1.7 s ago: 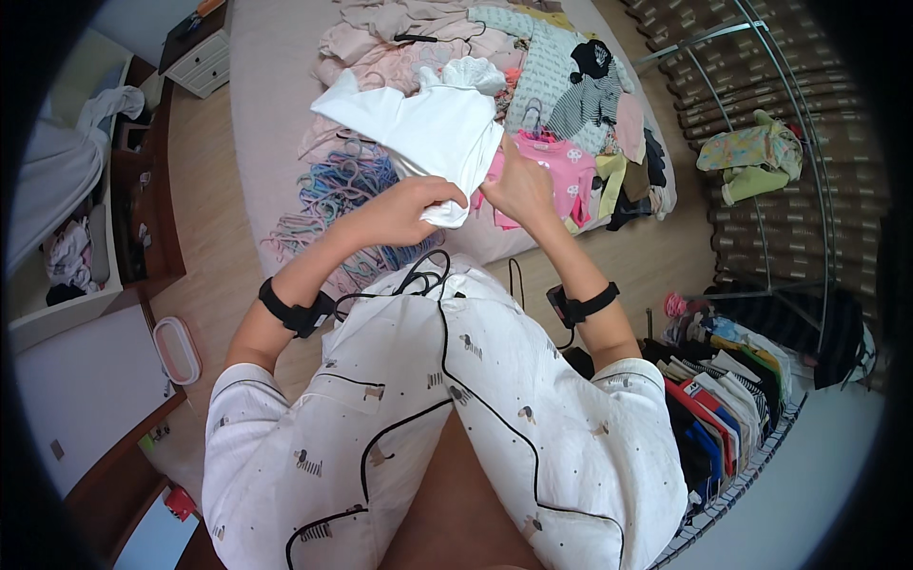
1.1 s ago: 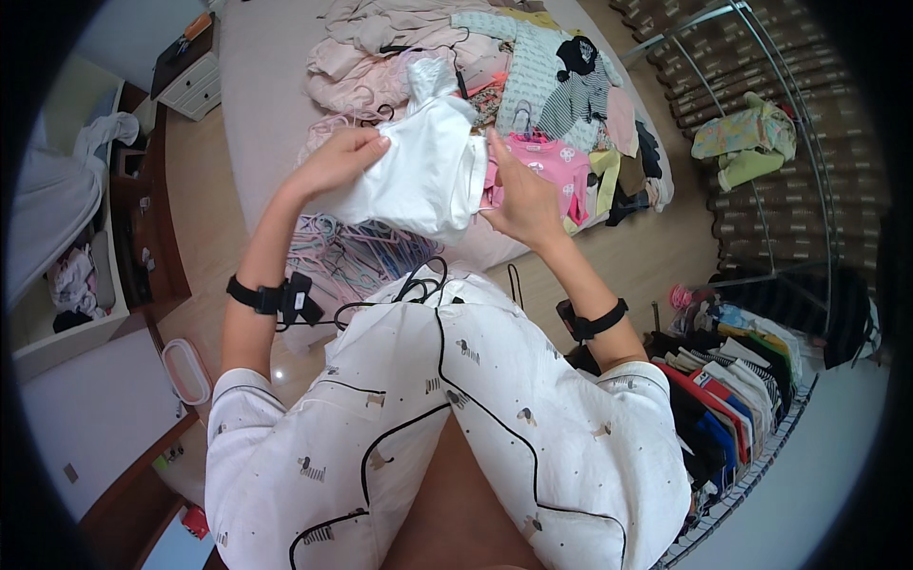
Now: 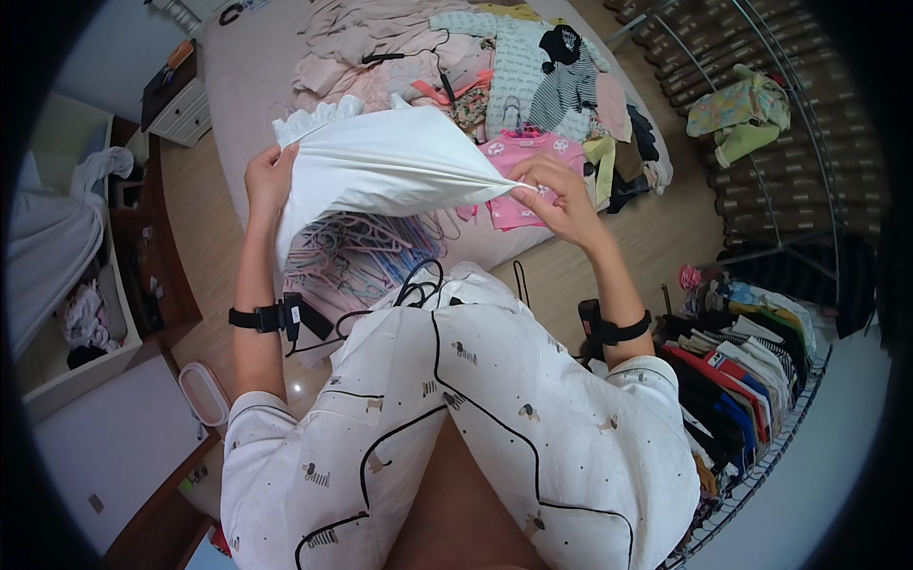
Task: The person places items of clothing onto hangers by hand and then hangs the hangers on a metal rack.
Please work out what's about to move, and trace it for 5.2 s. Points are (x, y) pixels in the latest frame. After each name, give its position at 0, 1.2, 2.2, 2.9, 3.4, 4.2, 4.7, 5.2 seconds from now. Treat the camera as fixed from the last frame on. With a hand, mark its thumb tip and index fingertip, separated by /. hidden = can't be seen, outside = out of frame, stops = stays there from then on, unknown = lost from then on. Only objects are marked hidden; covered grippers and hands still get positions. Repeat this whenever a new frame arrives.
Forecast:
white ruffled top on a lilac hanger: (382, 160) (403, 156) (390, 142) (409, 152) (424, 169) (440, 144) (443, 173) (446, 173)
left hand: (295, 144)/(298, 150) (316, 135)/(313, 121) (291, 121)/(286, 118) (306, 139)/(299, 133) (352, 147)/(343, 139) (346, 141)/(336, 136) (325, 119)/(338, 119) (355, 154)/(362, 136)
right hand: (514, 194)/(526, 191) (461, 135)/(450, 136) (523, 112)/(526, 70) (514, 90)/(517, 88) (494, 134)/(499, 141) (523, 133)/(533, 129) (541, 144)/(544, 139) (539, 142)/(544, 140)

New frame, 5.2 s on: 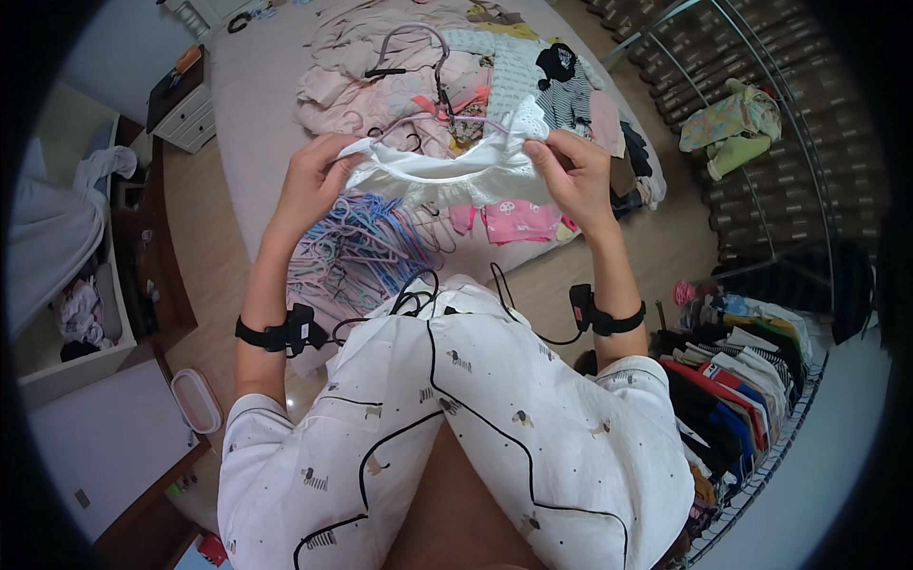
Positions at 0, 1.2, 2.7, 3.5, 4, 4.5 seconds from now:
white ruffled top on a lilac hanger: (442, 178) (455, 108) (482, 131) (531, 233) (523, 185) (505, 199)
pink printed tops on hangers: (516, 218) (516, 218) (516, 218) (516, 218) (516, 218) (499, 164)
left hand: (356, 159)/(363, 142) (347, 76)/(350, 69) (366, 82)/(366, 79) (486, 218)/(482, 220) (477, 186)/(476, 175) (469, 190)/(469, 184)
right hand: (531, 149)/(536, 147) (555, 153)/(558, 138) (586, 167)/(592, 156) (587, 212)/(585, 208) (541, 166)/(540, 164) (512, 163)/(514, 154)

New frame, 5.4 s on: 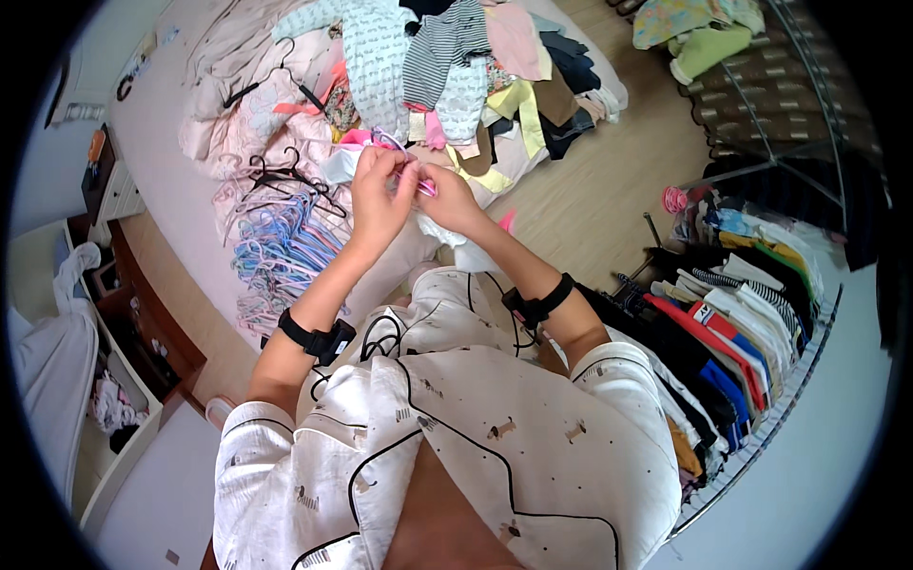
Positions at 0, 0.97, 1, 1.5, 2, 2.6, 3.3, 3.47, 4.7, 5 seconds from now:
white ruffled top on a lilac hanger: (442, 221) (492, 255) (506, 256) (634, 210) (683, 161) (700, 123) (727, 98) (723, 100) (727, 3) (725, 4)
pink printed tops on hangers: (425, 185) (576, 249) (586, 246) (623, 205) (668, 171) (690, 134) (707, 81) (705, 77) (723, 8) (719, 11)
left hand: (419, 169)/(409, 160) (577, 218)/(580, 223) (607, 221)/(607, 225) (772, 202)/(762, 200) (786, 139)/(781, 147) (797, 102)/(800, 102) (777, 75)/(781, 63) (765, 65)/(769, 53) (741, 12)/(747, 12) (739, 11)/(742, 9)
right hand: (414, 191)/(414, 182) (639, 284)/(627, 283) (642, 282)/(630, 281) (719, 202)/(703, 197) (745, 154)/(733, 157) (740, 128)/(744, 131) (756, 104)/(756, 102) (757, 95)/(756, 93) (755, 6)/(758, 9) (753, 7)/(751, 12)

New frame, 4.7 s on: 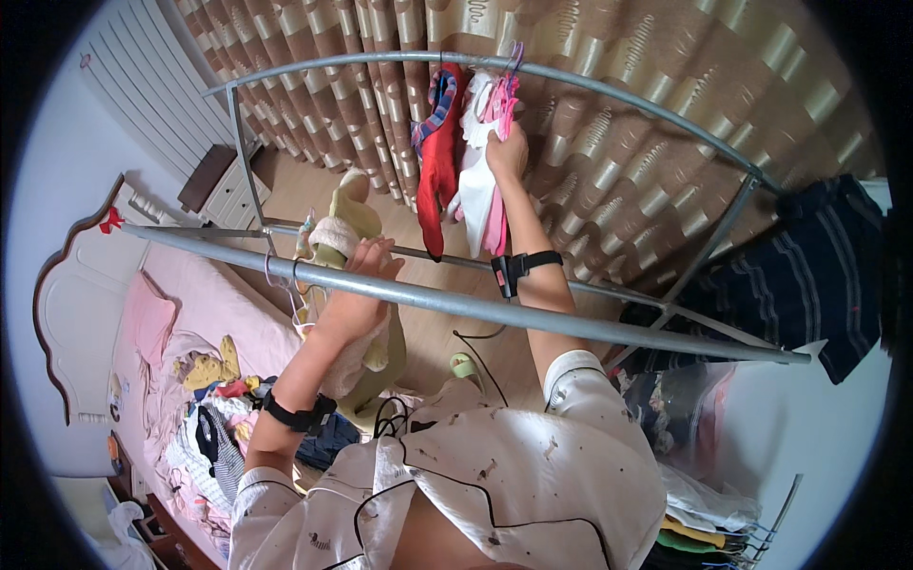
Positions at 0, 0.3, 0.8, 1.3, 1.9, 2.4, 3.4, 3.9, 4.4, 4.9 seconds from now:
pink printed tops on hangers: (501, 142) (500, 150) (522, 170) (524, 154) stops
green fleece-lined hooded jacket: (349, 249) (349, 249) (349, 249) (337, 332) (358, 329) (333, 357) (588, 325) (619, 209) (562, 158) (558, 161)
yellow pastel patterned garment on a hanger: (304, 249) (304, 249) (304, 249) (314, 293) (317, 282) (320, 355) (457, 315) (468, 274) (463, 241) (486, 247)
left hand: (387, 287)/(401, 263) (388, 284)/(396, 263) (377, 295)/(392, 274) (312, 323)/(310, 319) (345, 322)/(345, 322) (347, 363)/(342, 346) (448, 288)/(456, 282) (457, 251)/(463, 248) (463, 244)/(465, 242) (494, 245)/(497, 242)
right hand: (492, 131)/(503, 125) (490, 135)/(500, 143) (526, 148)/(537, 147) (371, 346)/(383, 330) (388, 345)/(393, 322) (415, 359)/(405, 344) (638, 344)/(651, 317) (643, 228)/(653, 213) (574, 174)/(585, 160) (506, 285)/(502, 277)

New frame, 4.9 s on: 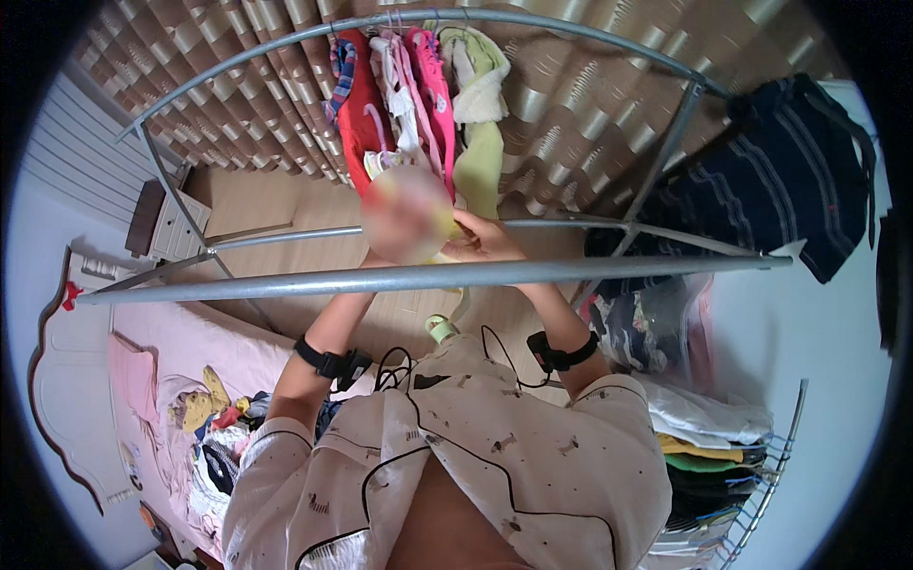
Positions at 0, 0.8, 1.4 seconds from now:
yellow pastel patterned garment on a hanger: (421, 207) (585, 207) (511, 94)
left hand: (427, 203)/(429, 199) (459, 185)/(466, 185) (415, 140)/(415, 123)
right hand: (447, 242)/(443, 233) (614, 203)/(615, 205) (508, 109)/(511, 109)

